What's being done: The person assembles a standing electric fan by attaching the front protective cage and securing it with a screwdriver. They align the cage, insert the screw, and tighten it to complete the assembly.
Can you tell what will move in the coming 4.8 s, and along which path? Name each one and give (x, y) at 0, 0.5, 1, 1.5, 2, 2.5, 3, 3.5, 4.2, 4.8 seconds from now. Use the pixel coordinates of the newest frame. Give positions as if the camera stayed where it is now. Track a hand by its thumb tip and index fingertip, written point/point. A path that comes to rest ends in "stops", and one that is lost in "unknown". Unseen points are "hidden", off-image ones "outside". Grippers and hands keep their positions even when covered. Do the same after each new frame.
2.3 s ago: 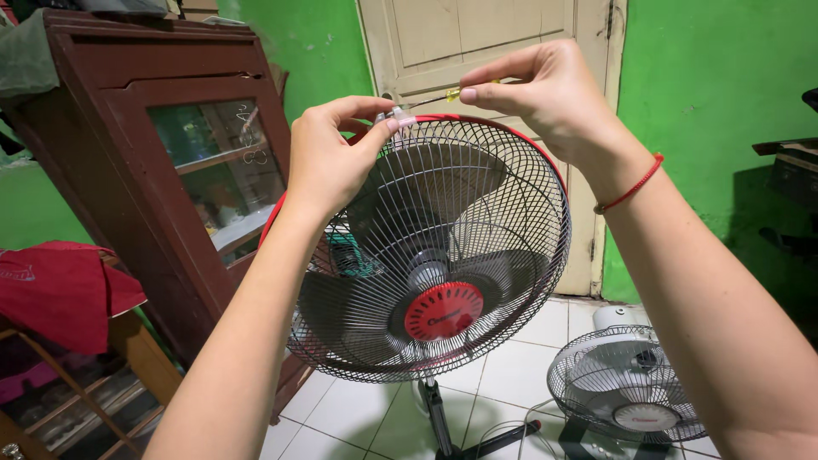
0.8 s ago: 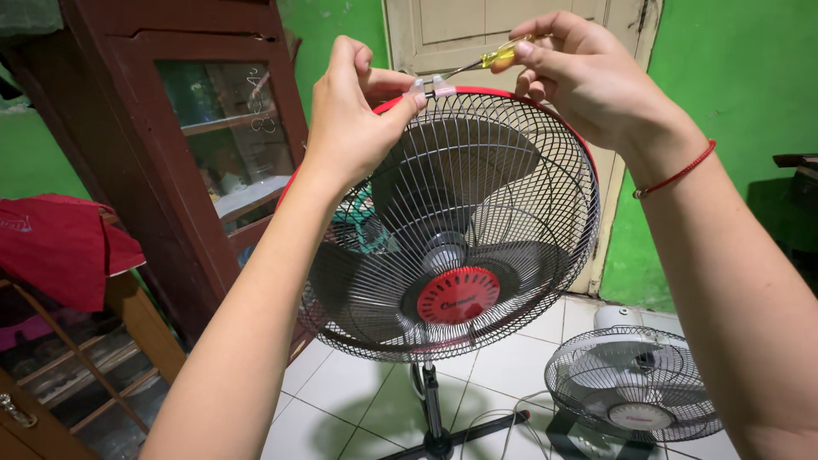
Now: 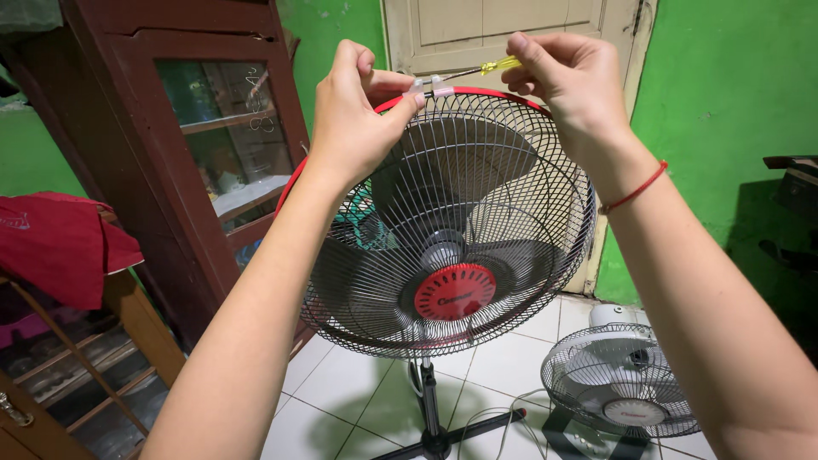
right hand: (518, 39)/(511, 47) (530, 46)/(517, 65) (530, 32)/(520, 59) (515, 36)/(508, 45) (526, 42)/(518, 65) (538, 35)/(522, 42) (527, 43)/(531, 49) (523, 42)/(523, 51) (531, 43)/(528, 52) (524, 56)/(516, 47)

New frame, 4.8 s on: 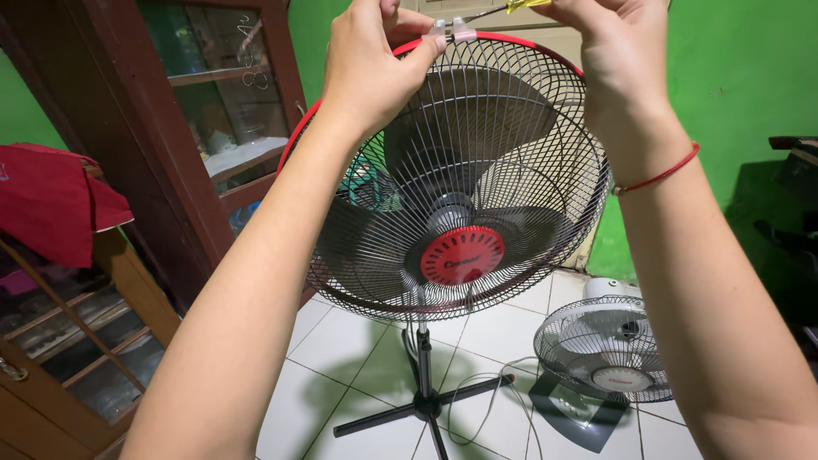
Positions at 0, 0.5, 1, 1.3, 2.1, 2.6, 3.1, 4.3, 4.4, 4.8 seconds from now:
right hand: outside outside/(568, 8) outside/(543, 25) outside (565, 10)/outside (569, 9)/(563, 1) outside/(569, 13) outside/(547, 4) outside/(557, 18) outside/(532, 6)

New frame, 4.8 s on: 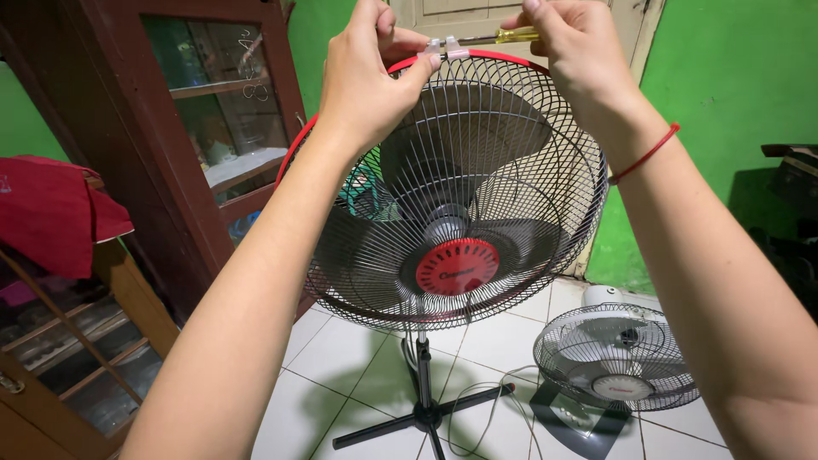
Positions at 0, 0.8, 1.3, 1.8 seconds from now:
yellow-handled screwdriver: (504, 36) (460, 27) hidden hidden
left hand: (430, 52)/(386, 33) (422, 44)/(407, 29) stops
right hand: outside/(517, 25) (541, 15)/(543, 14) unknown

